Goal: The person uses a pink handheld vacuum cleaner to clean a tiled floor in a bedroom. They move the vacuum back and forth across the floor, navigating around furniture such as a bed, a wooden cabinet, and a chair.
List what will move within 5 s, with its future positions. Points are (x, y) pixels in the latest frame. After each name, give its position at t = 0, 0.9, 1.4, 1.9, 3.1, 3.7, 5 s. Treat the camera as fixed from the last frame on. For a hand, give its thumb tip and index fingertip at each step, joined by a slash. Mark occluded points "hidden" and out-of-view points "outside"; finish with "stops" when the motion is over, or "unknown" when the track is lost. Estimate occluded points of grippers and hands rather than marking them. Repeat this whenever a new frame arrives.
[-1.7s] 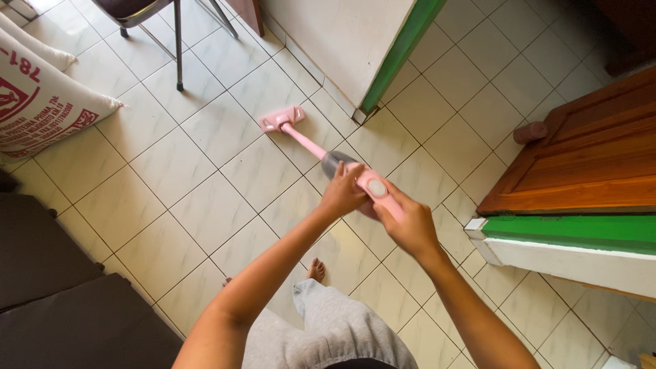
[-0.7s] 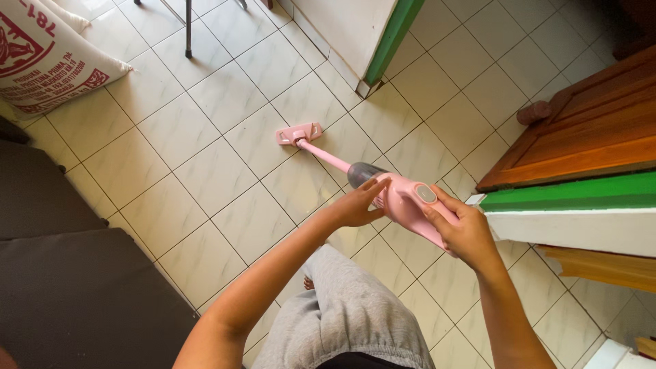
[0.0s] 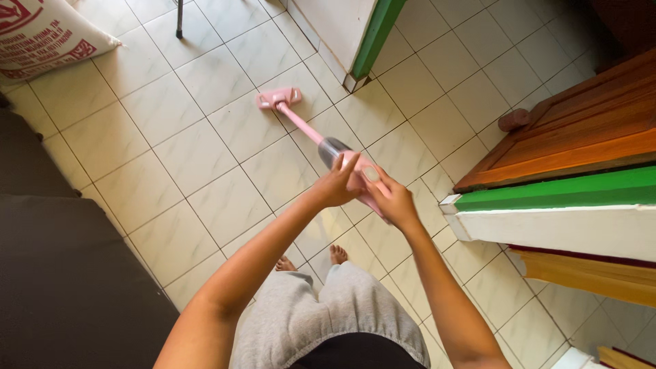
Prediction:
pink stick vacuum cleaner: (332, 152) (365, 162) (423, 204) (386, 189) (235, 217) (217, 325) outside
left hand: (362, 196)/(358, 153) (384, 186)/(390, 162) (477, 226)/(470, 205) (419, 207)/(421, 187) (277, 229)/(268, 207) (284, 305)/(275, 282) outside
right hand: (371, 186)/(377, 167) (400, 197)/(406, 177) (519, 232)/(498, 209) (450, 213)/(441, 192) (270, 248)/(264, 223) (261, 355)/(256, 315) outside

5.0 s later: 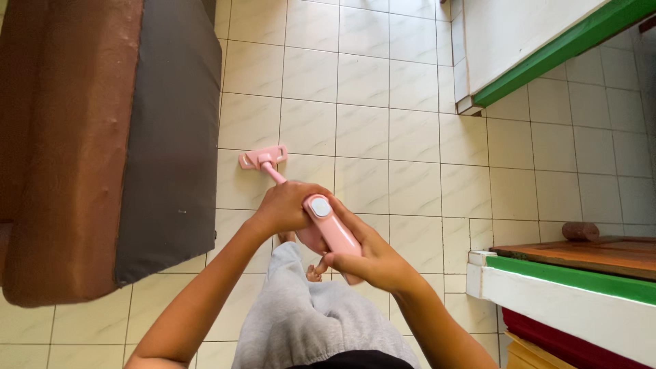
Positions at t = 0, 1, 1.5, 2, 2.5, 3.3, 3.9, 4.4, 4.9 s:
pink stick vacuum cleaner: (292, 195) (287, 290) (286, 229) (329, 343) (340, 239) (436, 345) (458, 290) (514, 345) (524, 254)
left hand: (317, 211)/(328, 197) (330, 282)/(335, 273) (316, 267)/(314, 224) outside/(386, 346) (352, 287)/(352, 245) outside/(477, 351) (455, 347)/(480, 308) outside (509, 331)/(513, 301)
right hand: (329, 261)/(322, 197) outside/(318, 302) (322, 296)/(323, 252) outside (356, 297)/(376, 266) outside (476, 362)/(496, 336) outside (518, 299)/(545, 287)

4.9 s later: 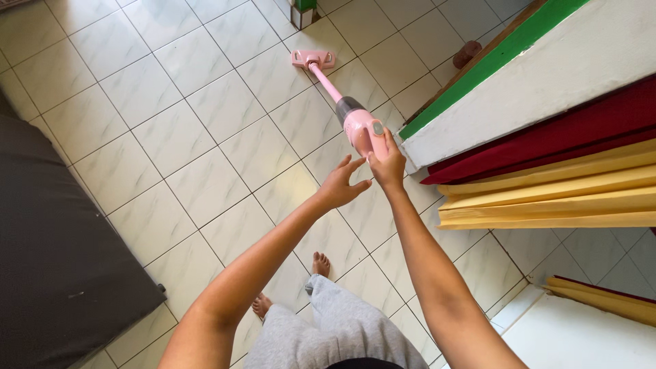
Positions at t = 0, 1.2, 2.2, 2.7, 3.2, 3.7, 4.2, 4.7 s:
pink stick vacuum cleaner: (348, 110) (395, 123) (368, 205) (375, 343) (366, 291) outside (398, 355) outside
left hand: (370, 185)/(365, 157) (388, 201)/(388, 183) (367, 281)/(372, 244) outside/(411, 347) (389, 322)/(395, 294) outside (425, 365)/(425, 341) outside
right hand: (372, 152)/(386, 125) (404, 168)/(422, 151) (375, 263)/(396, 239) outside outside/(407, 349) outside outside outside

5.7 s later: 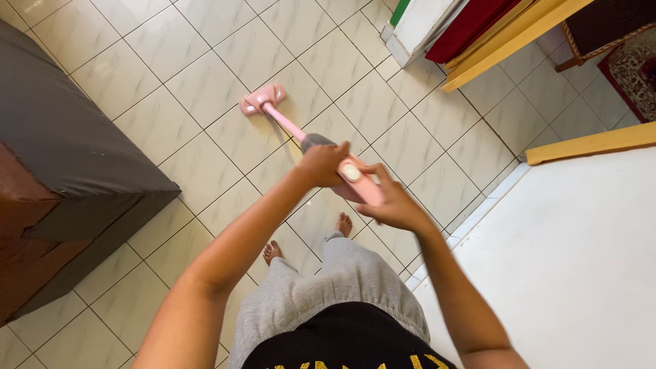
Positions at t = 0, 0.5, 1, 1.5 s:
pink stick vacuum cleaner: (316, 146) (282, 170) (213, 174) (198, 246)
left hand: (345, 177)/(342, 153) (329, 180)/(324, 158) (249, 200)/(246, 176) (254, 256)/(252, 230)
right hand: (355, 209)/(361, 172) (349, 215)/(342, 171) (255, 240)/(253, 199) (248, 310)/(250, 260)

